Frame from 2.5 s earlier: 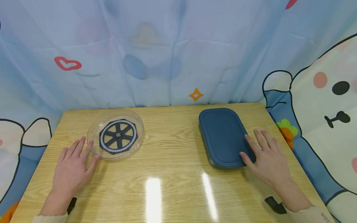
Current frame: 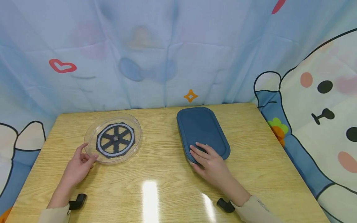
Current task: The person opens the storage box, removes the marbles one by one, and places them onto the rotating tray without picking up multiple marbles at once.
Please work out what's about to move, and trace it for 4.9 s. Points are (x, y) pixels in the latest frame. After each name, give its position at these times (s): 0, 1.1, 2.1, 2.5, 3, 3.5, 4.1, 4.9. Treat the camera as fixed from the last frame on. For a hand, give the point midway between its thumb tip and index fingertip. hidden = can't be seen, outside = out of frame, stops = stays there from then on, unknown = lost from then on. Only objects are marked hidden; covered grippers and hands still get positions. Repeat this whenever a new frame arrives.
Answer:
dark blue storage box: (201, 139) (194, 138) stops
dark blue box lid: (202, 134) (194, 132) (209, 118) (227, 124) (236, 130) (236, 135) (232, 139) (232, 139)
right hand: (199, 156) (191, 152) (225, 132) (258, 125) (272, 130) (271, 142) (269, 146) (221, 116)

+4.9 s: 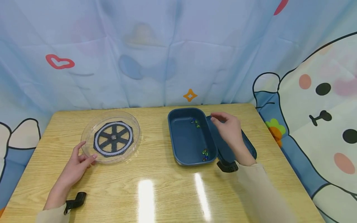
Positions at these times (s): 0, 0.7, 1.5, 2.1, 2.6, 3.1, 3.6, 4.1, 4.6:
yellow-green glass marble: hidden hidden hidden (182, 132) (177, 135) (175, 133) (174, 132) (174, 132) (175, 127)
right hand: (221, 116) (199, 115) (194, 120) (190, 125) (183, 133) (183, 133) (182, 131) (183, 130) (183, 126)

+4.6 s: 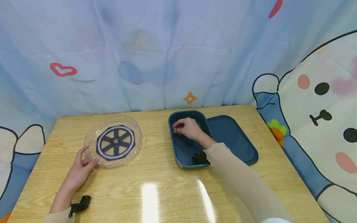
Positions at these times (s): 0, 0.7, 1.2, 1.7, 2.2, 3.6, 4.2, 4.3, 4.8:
yellow-green glass marble: (175, 129) (156, 123) (132, 129) (129, 132) (111, 143) stops
right hand: (184, 129) (167, 123) (142, 129) (139, 129) (163, 119) (187, 135) (188, 135) (188, 134) (188, 132)

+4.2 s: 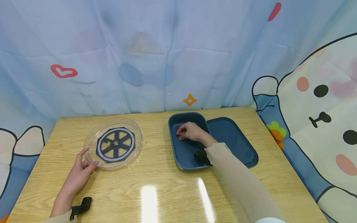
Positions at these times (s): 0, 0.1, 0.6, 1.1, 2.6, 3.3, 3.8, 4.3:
clear glass marble: (179, 136) (179, 136) (178, 133) (175, 126) (129, 143) hidden hidden hidden
right hand: (188, 137) (188, 136) (188, 133) (185, 126) (141, 142) (161, 127) (187, 122) (197, 121)

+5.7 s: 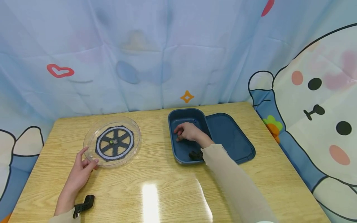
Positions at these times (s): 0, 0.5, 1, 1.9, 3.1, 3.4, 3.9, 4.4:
yellow-green glass marble: (178, 138) (177, 140) (176, 139) (174, 135) (138, 136) (134, 140) (132, 141) (109, 160)
right hand: (185, 136) (185, 139) (184, 140) (184, 136) (149, 137) (144, 140) (143, 141) (151, 132)

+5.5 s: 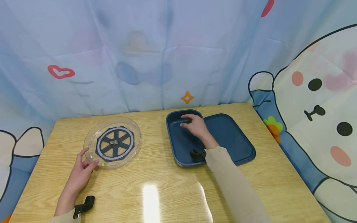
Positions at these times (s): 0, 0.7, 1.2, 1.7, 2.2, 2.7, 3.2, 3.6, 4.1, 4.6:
blue glass marble: (194, 124) (194, 124) (194, 124) (176, 132) stops
right hand: (190, 121) (192, 125) (188, 128) (184, 135) (183, 135) (184, 135) (185, 133) (185, 132) stops

